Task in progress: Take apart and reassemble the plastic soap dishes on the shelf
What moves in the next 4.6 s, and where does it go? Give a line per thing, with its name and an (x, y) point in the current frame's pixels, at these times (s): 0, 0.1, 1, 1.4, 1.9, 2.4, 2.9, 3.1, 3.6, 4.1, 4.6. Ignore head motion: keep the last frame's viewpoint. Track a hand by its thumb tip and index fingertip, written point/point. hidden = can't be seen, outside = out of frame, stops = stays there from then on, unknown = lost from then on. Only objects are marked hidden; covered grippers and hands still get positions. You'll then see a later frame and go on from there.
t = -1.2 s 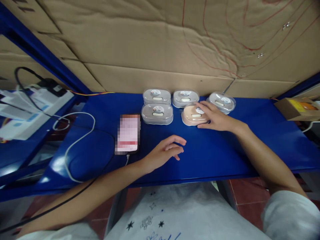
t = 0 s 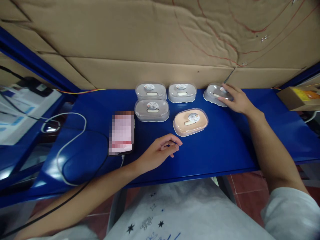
peach slotted soap tray: (190, 123) (190, 123) (181, 132) (178, 137) (179, 139) (184, 134) (186, 134) (188, 133) (190, 129) stops
clear lid with sticker: (191, 120) (191, 120) (182, 127) (190, 112) stops
cream soap dish base: hidden hidden hidden (178, 137) (180, 139) (166, 141) (184, 181) (185, 179) (186, 165) (179, 168) (174, 160)
left hand: (181, 145)/(182, 146) (181, 146)/(182, 147) (163, 124)/(176, 124) (162, 126)/(175, 128) (161, 125)/(177, 128) (162, 123)/(174, 126) (184, 152)/(186, 166) (183, 151)/(186, 163) (182, 150)/(183, 145) (169, 144)/(174, 140) (164, 127)/(168, 128)
right hand: (218, 99)/(221, 86) (218, 99)/(220, 86) (185, 151)/(179, 114) (189, 125)/(188, 104) (186, 156)/(178, 120) (186, 156)/(183, 121) (189, 150)/(179, 126) (191, 148)/(180, 126) (194, 142)/(182, 129) (186, 192)/(172, 174) (185, 190)/(179, 191)

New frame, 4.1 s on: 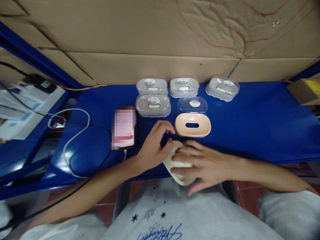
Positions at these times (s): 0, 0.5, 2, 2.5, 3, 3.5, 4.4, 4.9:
peach slotted soap tray: (193, 125) (193, 125) (176, 130) (175, 125) (175, 125) (178, 138) (179, 135) (177, 134)
clear lid with sticker: (193, 105) (193, 105) (193, 105) (193, 105) (191, 105) (197, 109) (181, 132) (178, 130)
cream soap dish base: (180, 163) (174, 155) (177, 130) (175, 125) (175, 125) (178, 137) hidden hidden
left hand: (170, 140)/(175, 136) (165, 122)/(168, 124) (163, 116)/(177, 118) (163, 116)/(171, 111) (163, 113)/(173, 112) (165, 119)/(175, 124) (166, 118)/(179, 120) (163, 116)/(177, 121)
right hand: (186, 187)/(173, 168) (186, 184)/(179, 185) (188, 144)/(177, 140) (189, 125)/(189, 104) (198, 114)/(192, 102) (195, 122)/(196, 103) (187, 150)/(178, 130) (186, 150)/(176, 129)

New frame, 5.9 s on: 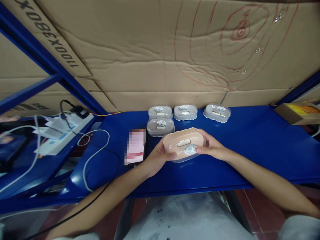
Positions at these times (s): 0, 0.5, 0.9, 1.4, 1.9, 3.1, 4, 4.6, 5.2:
peach slotted soap tray: (183, 144) (209, 128) (207, 129) (208, 128) (208, 128) (208, 128) (208, 128) (198, 138) (198, 139)
clear lid with sticker: (185, 147) (209, 125) (208, 126) (209, 125) (209, 125) (209, 125) (209, 125) (202, 126) (194, 124)
gray slotted soap tray: (161, 127) (161, 127) (161, 127) (180, 149) (183, 150) (191, 144) (167, 144) stops
clear lid with sticker: (161, 124) (161, 124) (161, 124) (180, 145) (192, 127) (165, 127) stops
cream soap dish base: hidden hidden hidden hidden (183, 150) (187, 160) (170, 171) (180, 180) (180, 180)
left hand: (178, 154)/(178, 134) (179, 153)/(183, 142) (175, 149)/(175, 131) (182, 161)/(181, 137) (181, 163)/(176, 133) (189, 172)/(176, 134) (162, 185)/(170, 173) (195, 167)/(196, 150) (198, 171)/(198, 156)
right hand: (195, 149)/(188, 131) (214, 121)/(216, 124) (211, 123)/(213, 117) (187, 160)/(181, 138) (199, 136)/(196, 121) (195, 156)/(184, 137) (178, 154)/(170, 131) (202, 138)/(196, 116) (197, 137)/(192, 122)

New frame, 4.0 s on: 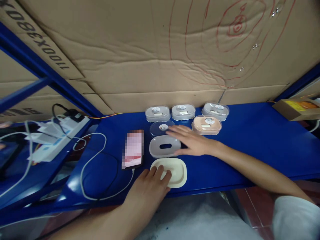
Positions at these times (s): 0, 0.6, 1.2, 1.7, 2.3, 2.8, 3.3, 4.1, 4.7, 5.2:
peach slotted soap tray: (206, 126) (196, 138) (197, 139) (196, 142) (198, 153) (205, 147) (202, 141) (197, 142) stops
clear lid with sticker: (207, 123) (200, 126) (192, 123) stops
cream soap dish base: hidden (196, 139) (196, 140) (196, 142) (198, 152) (209, 163) (209, 163) (205, 170) (204, 170) (214, 160)
cream soap dish base: (169, 173) (179, 182) (179, 182) (179, 182) (179, 182) (179, 182) (179, 182) (179, 182) (168, 180) (168, 178)
left hand: (161, 187)/(169, 174) (194, 168)/(195, 150) (197, 172)/(197, 156) (193, 172)/(196, 158) (195, 169)/(190, 141) (192, 168)/(192, 144) (202, 208)/(204, 185) (191, 204)/(201, 188) (162, 193)/(168, 173) (164, 192)/(162, 169)
right hand: (176, 155)/(167, 131) (200, 138)/(194, 116) (196, 137)/(190, 121) (198, 144)/(192, 126) (203, 170)/(189, 145) (211, 160)/(197, 142) (205, 151)/(195, 137) (204, 178)/(195, 161) (197, 174)/(188, 165) (172, 155)/(171, 151)

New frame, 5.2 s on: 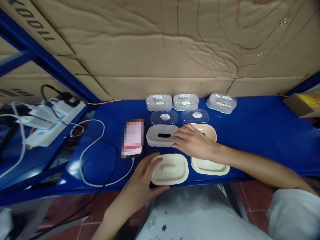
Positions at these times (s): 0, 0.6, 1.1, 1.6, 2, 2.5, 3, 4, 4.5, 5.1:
gray slotted soap tray: (163, 135) (166, 160) (167, 156) (167, 156) (166, 156) (169, 157) (170, 161) (181, 155) (183, 158) (196, 140)
clear lid with sticker: (164, 118) (164, 118) (164, 118) (164, 118) (164, 118) (164, 118) (164, 118) (168, 119) (172, 123) (190, 130)
cream soap dish base: (169, 169) (167, 161) (167, 156) (167, 156) (167, 156) (170, 157) (170, 161) (181, 154) (182, 156) (197, 147)
left hand: (164, 182)/(163, 159) (162, 170)/(159, 151) (165, 170)/(161, 150) (161, 168)/(158, 146) (145, 150)/(140, 132) (169, 171)/(169, 151) (168, 173)/(169, 154) (164, 129)/(168, 115) (177, 131)/(171, 120) (185, 154)/(194, 132)
right hand: (173, 147)/(172, 143) (183, 170)/(178, 168) (181, 168)/(176, 164) (181, 168)/(174, 164) (180, 168)/(174, 164) (182, 168)/(177, 165) (185, 171)/(177, 166) (194, 154)/(185, 155) (198, 153)/(186, 152) (203, 141)/(205, 120)

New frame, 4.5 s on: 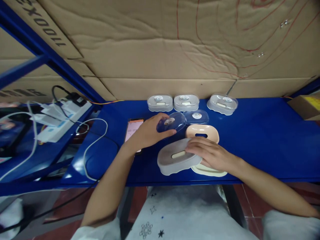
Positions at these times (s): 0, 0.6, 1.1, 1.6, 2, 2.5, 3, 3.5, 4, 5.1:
gray slotted soap tray: (178, 157) (191, 139) (188, 133) (187, 130) (188, 156) (187, 159) (188, 155) (191, 160) (195, 166) (160, 120)
clear lid with sticker: (171, 123) (187, 130) (186, 126) (183, 125) (184, 144) (183, 148) (183, 145) (187, 150) (190, 153) (160, 115)
cream soap dish base: (178, 155) (192, 147) (193, 144) (196, 140) (189, 164) (188, 167) (193, 162) (194, 167) (196, 177) hidden
left hand: (175, 131)/(170, 120) (179, 152)/(192, 132) (183, 146)/(195, 134) (190, 146)/(185, 125) (182, 171)/(174, 142) (182, 174)/(176, 146) (189, 168)/(176, 146) (191, 176)/(178, 151) (193, 183)/(178, 154) (171, 153)/(173, 143)
right hand: (195, 153)/(184, 151) (200, 141)/(202, 121) (200, 137)/(199, 118) (202, 133)/(202, 116) (198, 161)/(198, 135) (214, 164)/(192, 133) (207, 155)/(198, 134) (210, 166)/(199, 143) (202, 178)/(205, 146) (173, 125)/(161, 118)

